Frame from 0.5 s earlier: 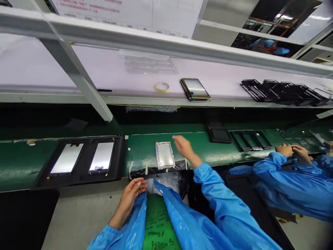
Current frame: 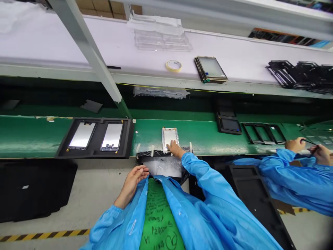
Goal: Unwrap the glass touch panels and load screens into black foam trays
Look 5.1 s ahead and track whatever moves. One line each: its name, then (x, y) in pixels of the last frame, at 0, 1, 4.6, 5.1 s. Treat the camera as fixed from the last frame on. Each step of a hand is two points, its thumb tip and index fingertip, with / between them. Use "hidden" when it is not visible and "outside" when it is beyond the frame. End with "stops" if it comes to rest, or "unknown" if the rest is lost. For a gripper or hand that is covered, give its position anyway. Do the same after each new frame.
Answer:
glass touch panel: (170, 139) (166, 158) (215, 67) (192, 59)
left hand: (144, 169)/(144, 167) (160, 153)/(169, 155) unknown
right hand: (173, 151)/(168, 144) (162, 177)/(162, 170) (230, 59)/(231, 62) (140, 113)/(139, 108)

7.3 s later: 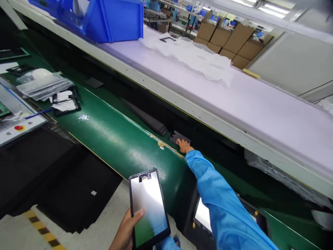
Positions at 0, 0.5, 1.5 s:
tablet screen with silver back: (148, 207) (171, 231) (220, 226)
tablet screen with silver back: (181, 138) (197, 140) outside
left hand: (144, 209)/(145, 204) (167, 227)/(164, 215) (230, 230)/(217, 211)
right hand: (182, 150)/(179, 140) (193, 148)/(191, 143) outside/(265, 246)

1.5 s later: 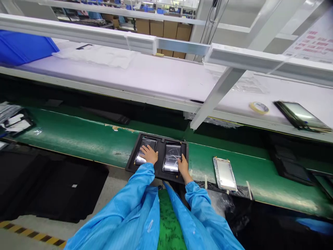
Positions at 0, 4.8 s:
black foam tray: (70, 187) (59, 186)
left hand: (156, 152)/(148, 145) (64, 200)/(66, 198)

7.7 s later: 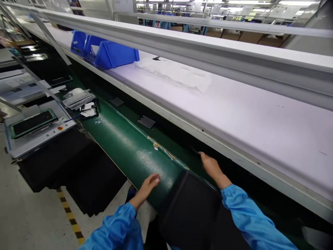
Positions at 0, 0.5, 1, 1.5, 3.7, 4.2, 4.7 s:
tablet screen with silver back: (197, 151) (136, 147) (124, 150) (137, 150) hidden hidden hidden
tablet screen with silver back: (146, 122) (146, 122) (148, 119) (133, 135) hidden hidden hidden
tablet screen with silver back: (117, 101) (117, 101) (117, 101) (117, 101) (117, 101) (137, 111) (138, 128)
left hand: (159, 179)/(160, 173) (124, 138)/(131, 140) (110, 139)/(113, 140) (118, 136)/(123, 138) (114, 143)/(115, 142) unknown
right hand: (203, 160)/(197, 153) (130, 140)/(129, 136) (151, 126)/(151, 121) (134, 141)/(140, 137) (132, 123)/(135, 119) (128, 113)/(131, 111) (140, 131)/(143, 131)

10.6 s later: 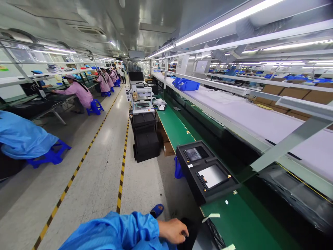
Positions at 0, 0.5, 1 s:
left hand: (183, 241)/(188, 238) outside outside

